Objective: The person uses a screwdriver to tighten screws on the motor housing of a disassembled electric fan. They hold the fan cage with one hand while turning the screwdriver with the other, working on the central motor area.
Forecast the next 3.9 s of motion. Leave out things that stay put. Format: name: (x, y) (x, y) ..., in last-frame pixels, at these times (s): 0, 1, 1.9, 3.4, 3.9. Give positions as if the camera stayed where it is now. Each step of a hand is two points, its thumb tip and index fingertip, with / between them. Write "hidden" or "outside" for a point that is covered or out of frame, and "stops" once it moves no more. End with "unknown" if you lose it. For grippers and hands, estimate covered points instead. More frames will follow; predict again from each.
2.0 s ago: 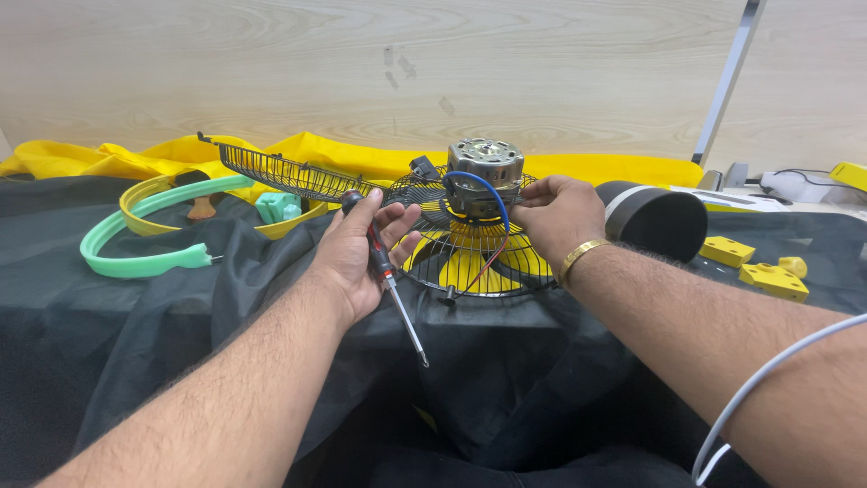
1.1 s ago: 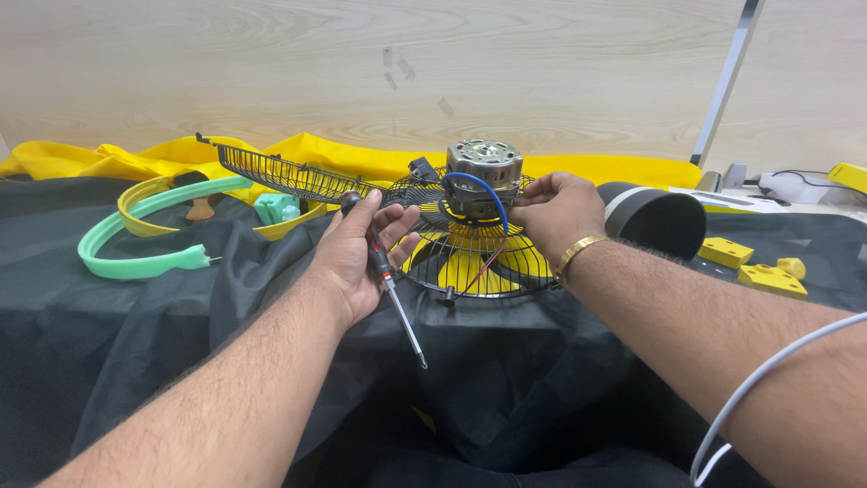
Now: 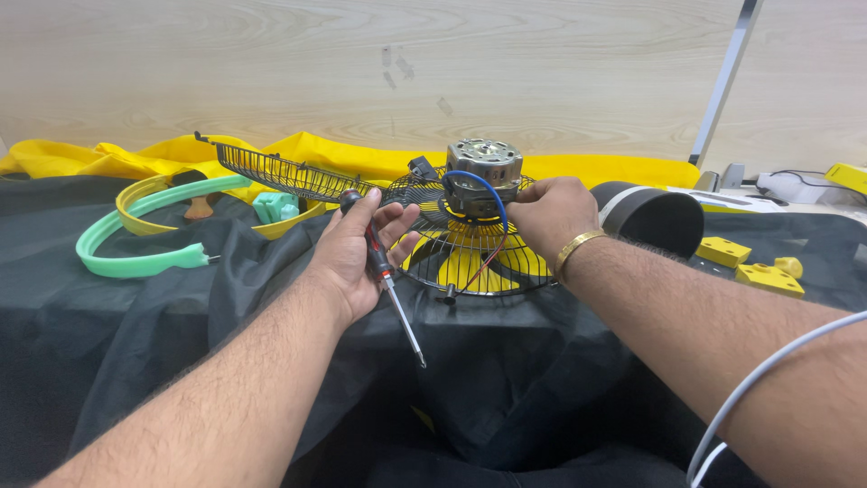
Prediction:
right hand: (510, 212)/(520, 206) (507, 212)/(519, 203) (513, 211)/(522, 207) (515, 218)/(541, 199) (515, 211)/(536, 199)

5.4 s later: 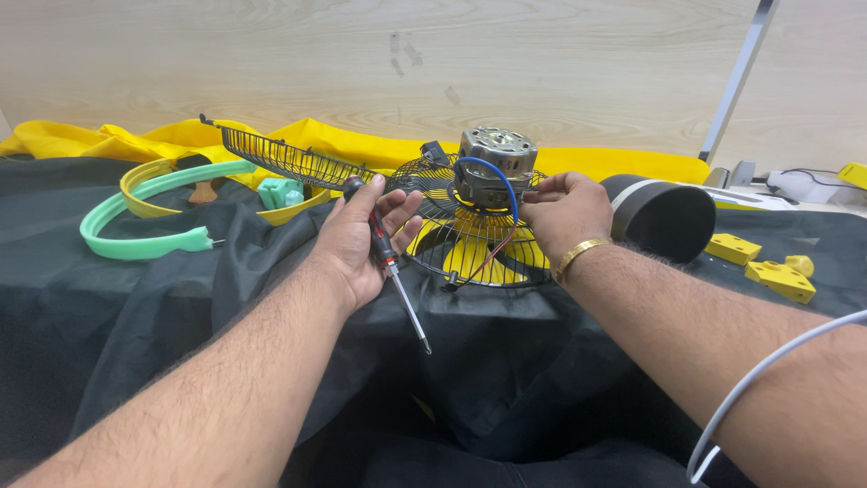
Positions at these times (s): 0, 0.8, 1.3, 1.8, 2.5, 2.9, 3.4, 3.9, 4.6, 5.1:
right hand: (520, 209)/(536, 194) (520, 211)/(537, 194) (548, 189)/(559, 179) (592, 248)/(590, 244) (530, 257)/(568, 232) (535, 268)/(590, 223) (753, 243)/(808, 216) (722, 257)/(745, 219) (707, 103)/(716, 79) (513, 183)/(529, 165)

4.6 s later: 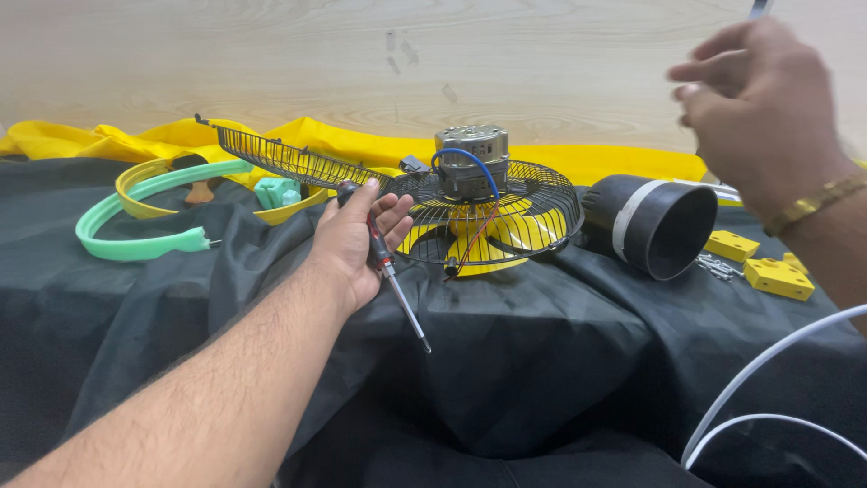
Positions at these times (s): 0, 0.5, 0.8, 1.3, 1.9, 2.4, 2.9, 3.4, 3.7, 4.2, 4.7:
red and black screwdriver: (385, 262) (383, 262) (380, 261) (379, 262) (383, 263) (369, 259) (376, 270) (571, 165) (684, 215) (719, 280) (704, 244)
long metal screw: hidden hidden hidden hidden (540, 142) (763, 269) hidden hidden hidden hidden hidden
left hand: (371, 183)/(369, 191) (364, 181)/(361, 190) (364, 181)/(361, 190) (363, 182)/(360, 190) (365, 185)/(364, 193) (350, 188)/(345, 199) (359, 191)/(357, 201) (614, 34)/(569, 54) (702, 123)/(621, 71) (440, 193)/(438, 198) (481, 204)/(458, 134)
right hand: (704, 101)/(713, 77) (511, 182)/(527, 164) (516, 203)/(537, 178) (515, 169)/(532, 166) (550, 129)/(547, 138) (761, 263)/(763, 269) (772, 277)/(779, 296) (656, 230)/(691, 132) (656, 213)/(637, 191) (699, 220)/(680, 239) (715, 233)/(770, 162)

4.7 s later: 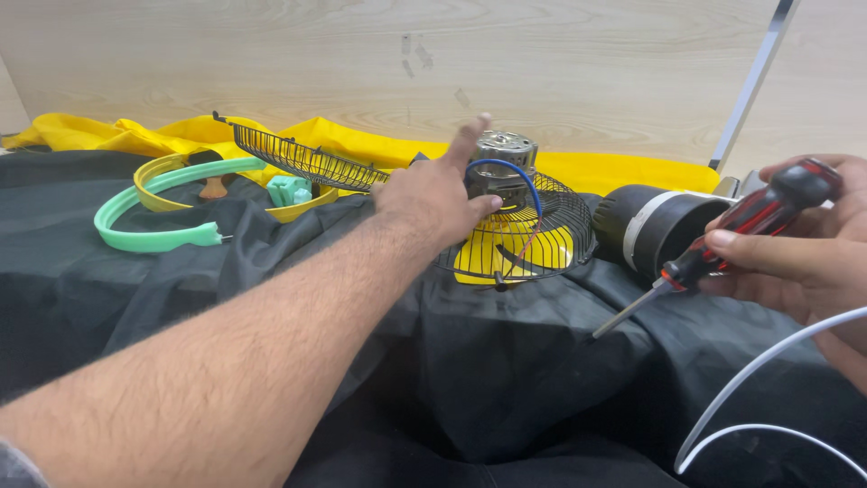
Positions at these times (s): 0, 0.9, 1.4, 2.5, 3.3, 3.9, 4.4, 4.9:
red and black screwdriver: (711, 253) (577, 111) (576, 97) (541, 78) (538, 74) (535, 78) (552, 78) (575, 93)
left hand: (490, 205)/(469, 136) (506, 228)/(478, 186) (509, 231)/(484, 197) stops
right hand: (722, 243)/(781, 173) (592, 93)/(613, 59) (588, 72)/(614, 26) outside/(560, 14) (561, 8)/(589, 15) outside/(567, 12) (570, 5)/(581, 18) (595, 46)/(615, 21)

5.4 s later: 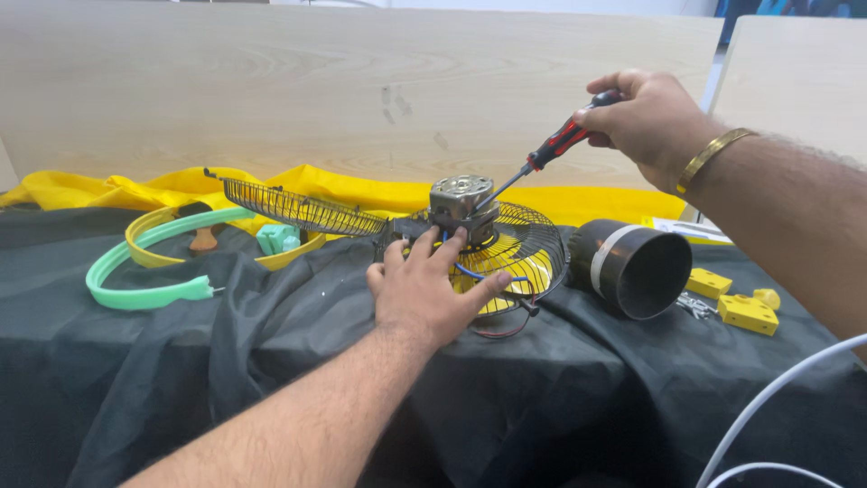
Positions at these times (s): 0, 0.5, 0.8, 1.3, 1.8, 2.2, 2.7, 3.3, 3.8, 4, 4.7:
red and black screwdriver: (550, 149) (519, 170) (540, 123) (528, 131) (526, 132) (524, 135) (526, 134) (529, 133) (529, 133) (527, 134) (523, 127)
left hand: (506, 283)/(458, 236) (509, 295)/(456, 238) (512, 310)/(466, 241) stops
right hand: (575, 115)/(583, 93) (553, 144)/(551, 104) (565, 80)/(563, 49) (549, 92)/(544, 62) (549, 95)/(544, 64) (548, 92)/(545, 61) (550, 92)/(548, 62) (551, 92)/(548, 61) (551, 92)/(548, 61) (549, 93)/(547, 63) (527, 69)/(531, 75)

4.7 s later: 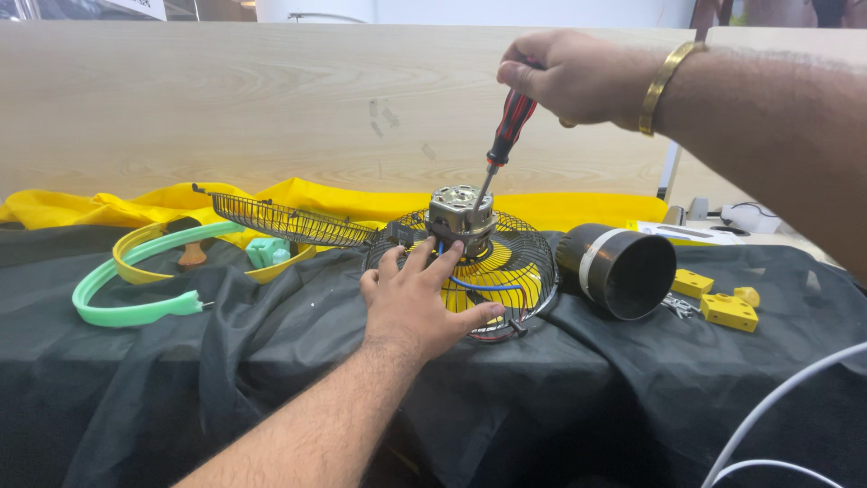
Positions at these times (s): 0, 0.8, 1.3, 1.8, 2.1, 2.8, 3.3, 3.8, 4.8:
red and black screwdriver: (505, 136) (491, 139) (477, 136) (468, 135) (485, 134) (490, 139) (477, 137) (479, 142) (486, 139)
left hand: (501, 315)/(455, 248) (498, 314)/(454, 250) (480, 299)/(438, 244) (484, 305)/(435, 247) (485, 318)/(433, 247) (484, 326)/(440, 253) stops
right hand: (507, 80)/(512, 86) (484, 93)/(499, 71) (473, 94)/(477, 61) (450, 94)/(457, 63) (488, 103)/(487, 56) (494, 104)/(497, 95) (469, 111)/(479, 62) (484, 117)/(466, 78) (484, 96)/(488, 71)

